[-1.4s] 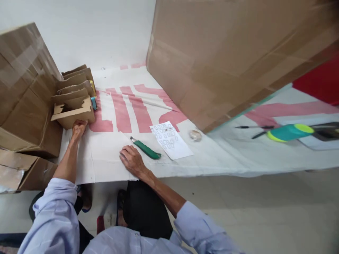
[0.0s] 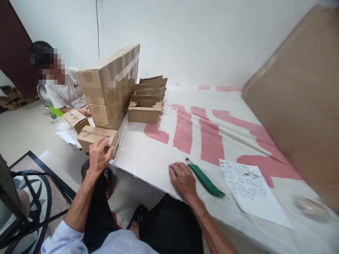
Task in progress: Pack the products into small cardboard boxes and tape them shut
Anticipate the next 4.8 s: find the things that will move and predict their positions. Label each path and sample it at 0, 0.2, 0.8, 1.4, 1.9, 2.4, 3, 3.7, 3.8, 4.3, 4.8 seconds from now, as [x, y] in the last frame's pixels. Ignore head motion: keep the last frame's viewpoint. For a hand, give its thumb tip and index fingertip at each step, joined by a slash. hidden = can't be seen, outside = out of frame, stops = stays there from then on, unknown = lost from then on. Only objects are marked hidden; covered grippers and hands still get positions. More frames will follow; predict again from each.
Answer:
small cardboard box with printed flap: [98, 140] [99, 140] [147, 156] [160, 157] [154, 152] [157, 154] [172, 150] [137, 149] [137, 148] [137, 149] [144, 152]
left hand: [106, 146]/[105, 138] [86, 134]/[79, 129] [121, 167]/[118, 143] [146, 175]/[136, 143] [162, 176]/[147, 142] [168, 175]/[153, 143] [162, 166]/[152, 141] [135, 163]/[126, 143] [135, 163]/[126, 144] [136, 163]/[127, 144] [133, 163]/[124, 141]
right hand: [171, 169]/[168, 169] [171, 168]/[168, 169] [177, 160]/[170, 157] [205, 161]/[197, 160] [153, 154]/[150, 154] [156, 156]/[150, 154] [148, 146]/[147, 147] [285, 182]/[283, 184] [280, 184]/[276, 185] [268, 187]/[264, 187] [267, 191]/[257, 192]

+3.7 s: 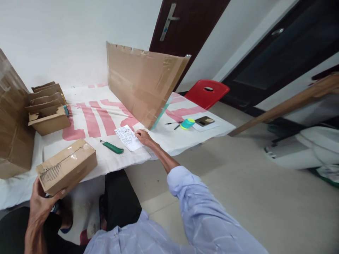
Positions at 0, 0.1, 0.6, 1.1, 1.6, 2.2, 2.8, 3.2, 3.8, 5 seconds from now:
small cardboard box with printed flap: [68, 167] [68, 167] [68, 167] [72, 168] [73, 171] [72, 173] [74, 173] [75, 174] [76, 176] [72, 171]
green utility knife: [112, 147] [112, 147] [112, 147] [112, 147] [112, 147] [112, 147] [108, 150] [87, 157] [71, 166] hidden
left hand: [64, 187]/[47, 173] [64, 187]/[47, 174] [65, 187]/[48, 173] [61, 189]/[41, 174] [61, 194]/[43, 183] [60, 197]/[50, 176] [62, 196]/[54, 175] [63, 196]/[55, 175] [64, 197]/[56, 175] [63, 195]/[47, 166]
right hand: [136, 135]/[136, 136] [136, 136]/[136, 137] [135, 140]/[135, 141] [136, 142]/[135, 145] [116, 142]/[114, 144] [95, 163]/[94, 161] [113, 152]/[113, 151] [89, 157]/[86, 157] [73, 167]/[76, 164] [82, 162]/[83, 165]

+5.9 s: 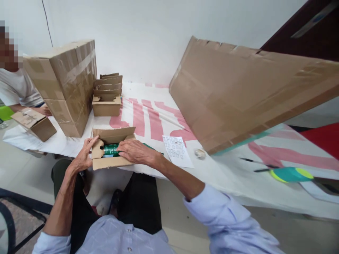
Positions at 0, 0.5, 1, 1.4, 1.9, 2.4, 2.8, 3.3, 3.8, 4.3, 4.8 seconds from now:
green lidded tub: [111, 150] [109, 151] [115, 130] [124, 111] [111, 94] [110, 104] [114, 86] [118, 59] [98, 88] [106, 110] [107, 101]
right hand: [119, 153]/[118, 154] [113, 156]/[106, 149] [119, 140]/[118, 119] [131, 117]/[125, 102] [117, 104]/[111, 96] [114, 110]/[111, 107] [119, 98]/[115, 86] [123, 94]/[131, 60] [131, 139]/[130, 131] [137, 142]/[132, 138] [140, 141]/[134, 137]

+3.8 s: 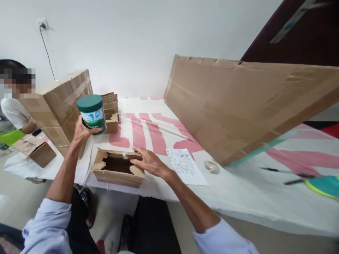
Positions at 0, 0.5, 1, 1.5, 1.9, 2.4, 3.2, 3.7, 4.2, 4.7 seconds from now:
small cardboard box with printed flap: [119, 168] [119, 170] [116, 170] [116, 145] [99, 132] [101, 128] [103, 124] stops
green utility knife: [150, 174] [150, 174] [150, 174] [150, 174] [150, 174] [150, 164] [152, 166] [148, 160] [154, 163] [154, 163]
green lidded tub: [92, 114] [104, 131] [104, 122] [104, 113] [104, 113] [104, 113] [104, 113] [104, 113] [104, 113] hidden
left hand: [101, 130]/[89, 116] [109, 141]/[99, 131] unknown
right hand: [131, 160]/[130, 150] [139, 162]/[133, 159] [142, 161]/[134, 157] [140, 139]/[134, 137] [118, 128]/[117, 122] [151, 168]/[150, 163] [156, 171]/[153, 165] [148, 166]/[146, 161] [204, 177]/[198, 172] [211, 177]/[202, 174]

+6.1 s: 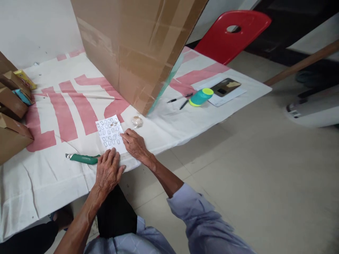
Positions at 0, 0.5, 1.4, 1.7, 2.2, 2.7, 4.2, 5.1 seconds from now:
left hand: [121, 164]/[120, 154] [122, 165]/[120, 154] [122, 162]/[118, 149] [124, 164]/[120, 154] [143, 242]/[144, 243] [128, 243]/[130, 249] [94, 184]/[90, 173] [99, 181]/[94, 170]
right hand: [123, 137]/[117, 137] [123, 137]/[118, 137] [126, 132]/[121, 131] [127, 135]/[122, 136] [133, 141]/[130, 139] [136, 144]/[133, 140] [125, 141]/[124, 141] [114, 156]/[115, 147]

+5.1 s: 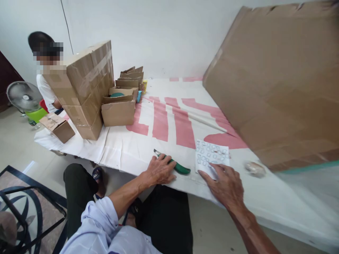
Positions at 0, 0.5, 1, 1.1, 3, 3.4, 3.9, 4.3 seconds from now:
small taped cardboard box: [57, 128] [57, 128] [57, 128] [57, 128] [59, 129] [59, 129] [73, 140] [74, 141]
left hand: [175, 176]/[174, 165] [162, 175]/[165, 162] [93, 137]/[90, 139] [94, 136]/[90, 139] [61, 133]/[60, 129] [58, 132]/[61, 130] [74, 148]/[77, 146] unknown
right hand: [202, 171]/[205, 165] [215, 169]/[212, 167] [213, 168]/[210, 167] [213, 168]/[210, 166] [214, 171]/[214, 176] [215, 172]/[214, 174] unknown

